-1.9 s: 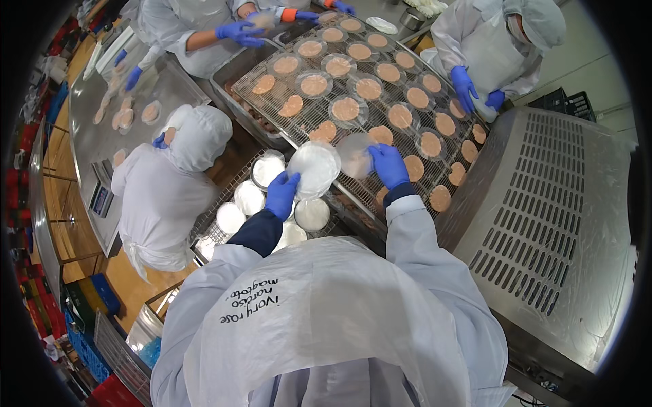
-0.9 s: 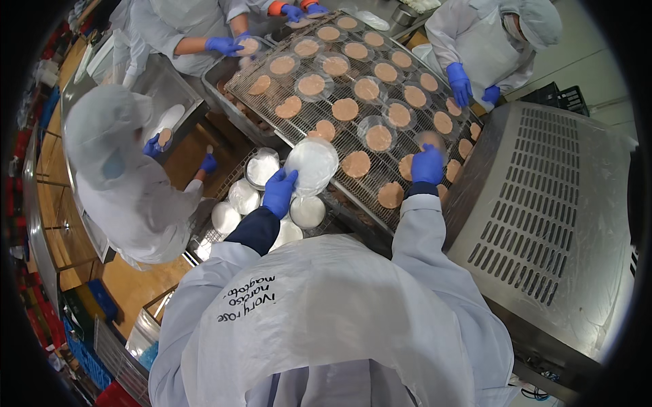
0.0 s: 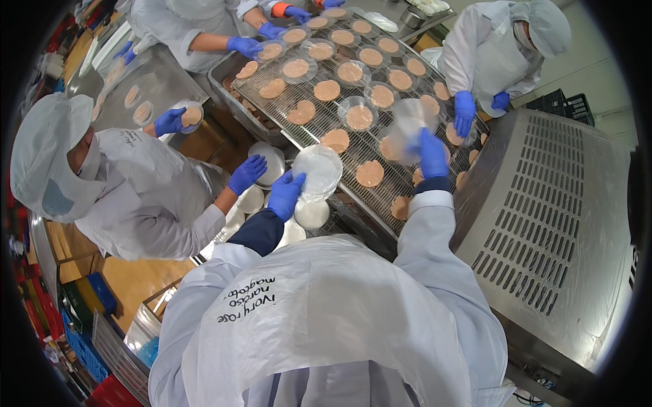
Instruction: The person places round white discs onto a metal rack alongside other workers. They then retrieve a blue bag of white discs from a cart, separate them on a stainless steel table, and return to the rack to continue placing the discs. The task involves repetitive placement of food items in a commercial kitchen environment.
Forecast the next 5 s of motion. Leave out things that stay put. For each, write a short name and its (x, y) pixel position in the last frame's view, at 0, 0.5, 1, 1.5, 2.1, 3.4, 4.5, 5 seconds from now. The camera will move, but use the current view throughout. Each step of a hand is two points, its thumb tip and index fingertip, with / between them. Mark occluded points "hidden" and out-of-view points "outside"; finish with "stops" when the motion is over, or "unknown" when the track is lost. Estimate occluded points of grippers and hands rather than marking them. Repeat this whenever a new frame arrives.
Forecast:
thin stack of round white discs: (317, 173) (327, 195) (345, 212) (356, 224) (377, 232) (416, 263) (432, 285) (430, 284)
translucent round sheet: (411, 120) (435, 109) (435, 109) (435, 109) (435, 109) hidden hidden hidden
translucent round sheet: hidden (385, 166) (426, 185) (427, 185) (427, 185) (427, 185) hidden hidden
translucent round sheet: hidden hidden hidden hidden hidden (435, 271) (502, 233) (506, 241)
left hand: (304, 175)/(304, 171) (314, 198)/(314, 192) (332, 215)/(329, 209) (343, 228)/(339, 221) (368, 237)/(365, 231) (408, 268)/(406, 263) (425, 287)/(424, 284) (422, 288)/(421, 283)
right hand: (422, 132)/(413, 134) (401, 164)/(396, 161) (420, 183)/(421, 173) (455, 181)/(457, 174) (466, 195)/(467, 190) (440, 263)/(437, 256) (500, 234)/(499, 227) (488, 268)/(489, 262)

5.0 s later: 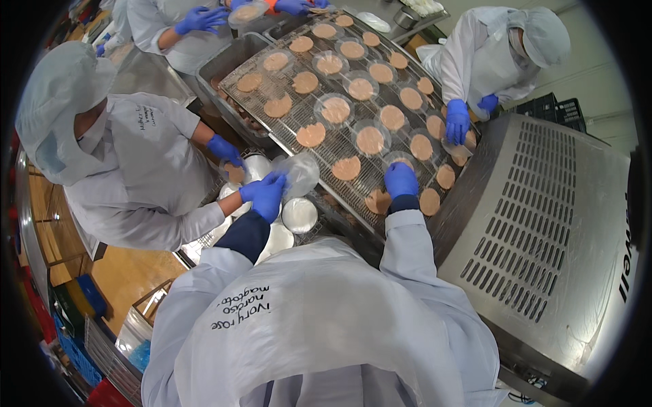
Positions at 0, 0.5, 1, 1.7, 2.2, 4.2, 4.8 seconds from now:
thick stack of round white discs: hidden hidden hidden (309, 208) (300, 218) (370, 198) (334, 223)
translucent round sheet: hidden (440, 162) (410, 192) (410, 192) (410, 192) hidden hidden
left hand: (283, 176)/(286, 174) (316, 184)/(321, 182) (305, 199)/(309, 197) (304, 229)/(302, 227) (292, 238)/(290, 233) (365, 194)/(357, 191) (324, 231)/(325, 216)
right hand: (390, 171)/(393, 166) (444, 156)/(442, 156) (369, 192)/(363, 184) (312, 202)/(317, 192) (299, 217)/(301, 211) (455, 173)/(454, 167) (363, 227)/(358, 224)

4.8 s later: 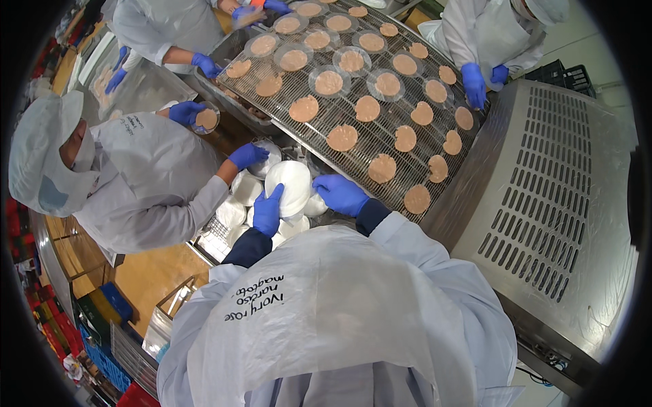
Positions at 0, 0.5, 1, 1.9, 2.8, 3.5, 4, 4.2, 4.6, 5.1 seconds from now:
thick stack of round white discs: (288, 188) (295, 191) (316, 196) (321, 198) hidden (317, 175) (318, 175) (319, 176) (313, 182) (310, 183)
translucent round sheet: hidden (327, 188) (381, 172) (381, 172) (381, 172) hidden hidden hidden hidden hidden
translucent round sheet: hidden hidden hidden (389, 187) (300, 117) (300, 117) (300, 117) (300, 117) (300, 117) hidden
translucent round sheet: hidden hidden hidden hidden (395, 202) (317, 128) stops
translucent round sheet: hidden hidden hidden hidden hidden (412, 122) (392, 105) stops
translucent round sheet: hidden hidden hidden hidden hidden hidden (403, 135) (425, 131) (414, 124) hidden
left hand: (282, 199)/(281, 182) (286, 190)/(285, 187) (309, 191)/(306, 186) (310, 197)/(308, 191) unknown
right hand: (320, 188)/(315, 186) (334, 188)/(329, 187) (351, 189)/(349, 183) (388, 192)/(386, 176) (393, 200)/(388, 185) (396, 126)/(394, 121) (413, 131)/(411, 128) (423, 135)/(425, 129) (417, 149)/(418, 144) (396, 118)/(393, 109)

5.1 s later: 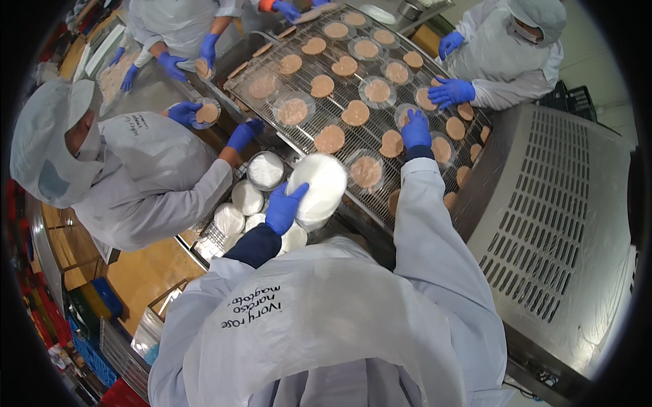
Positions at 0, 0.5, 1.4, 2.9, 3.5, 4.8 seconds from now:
thick stack of round white discs: (317, 188) (327, 200) (320, 193) (339, 197) (328, 192) (334, 205)
left hand: (306, 186)/(303, 183) (318, 196)/(315, 188) (310, 193)/(309, 187) (328, 198)/(326, 189) (318, 195)/(314, 188) (325, 208)/(319, 201)
right hand: (405, 125)/(403, 116) (361, 192)/(357, 183) (450, 158)/(451, 153) (369, 180)/(364, 174) (447, 144)/(448, 140) (400, 179)/(396, 168)

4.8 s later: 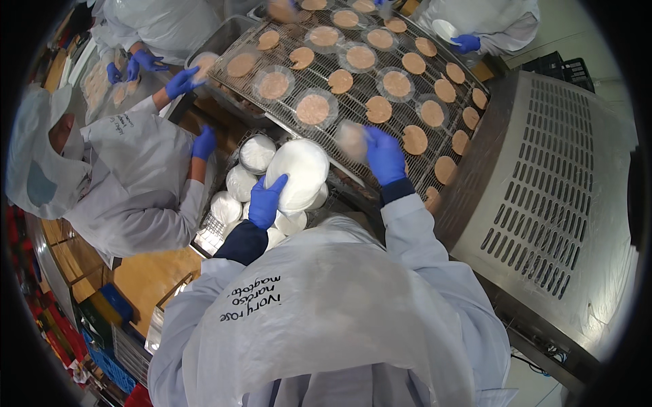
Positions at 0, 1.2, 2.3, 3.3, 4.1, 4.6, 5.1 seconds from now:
thick stack of round white discs: (297, 175) (326, 176) (396, 192) (400, 194) (384, 208) (392, 214) (388, 234)
translucent round sheet: (352, 140) (407, 109) (407, 109) (407, 109) hidden hidden hidden
translucent round sheet: hidden hidden (482, 146) (511, 164) (511, 164) hidden hidden
translucent round sheet: hidden hidden hidden hidden (452, 183) (446, 197) (448, 160)
left hand: (286, 178)/(283, 172) (320, 180)/(315, 173) (397, 198)/(387, 189) (404, 197)/(395, 189) (390, 215)/(381, 209) (396, 223)/(389, 215) (396, 254)/(389, 237)
right hand: (366, 141)/(362, 131) (450, 118)/(451, 112) (461, 146)/(461, 142) (465, 166)/(465, 159) (459, 192)/(456, 178) (438, 206)/(438, 189) (463, 158)/(463, 151)

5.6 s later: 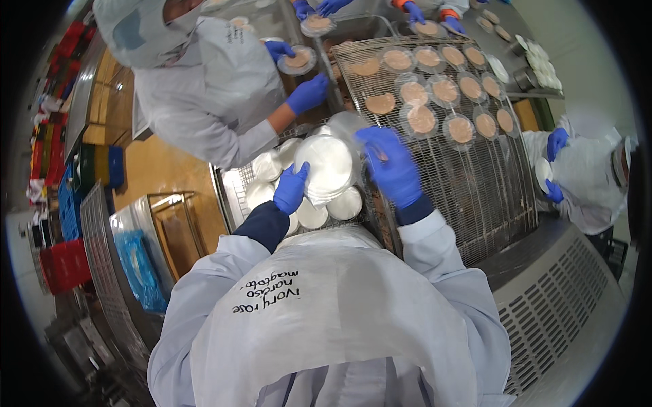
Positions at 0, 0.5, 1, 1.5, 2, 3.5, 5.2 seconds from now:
thick stack of round white discs: (324, 168) (326, 205) (322, 221) (326, 197) (317, 192) hidden hidden
blue plastic bag: (139, 269) (139, 269) (139, 269) (139, 269) (139, 269) (139, 269) (153, 265)
left hand: (309, 167)/(311, 165) (301, 197)/(313, 197) (313, 223)/(310, 209) (281, 217)/(278, 209) (280, 308)/(281, 306) (185, 286)/(187, 286) (178, 278)/(181, 276)
right hand: (375, 148)/(368, 137) (330, 203)/(332, 183) (327, 219)/(326, 208) (334, 194)/(332, 180) (333, 190)/(345, 167) (167, 251)/(169, 249) (161, 237)/(161, 234)

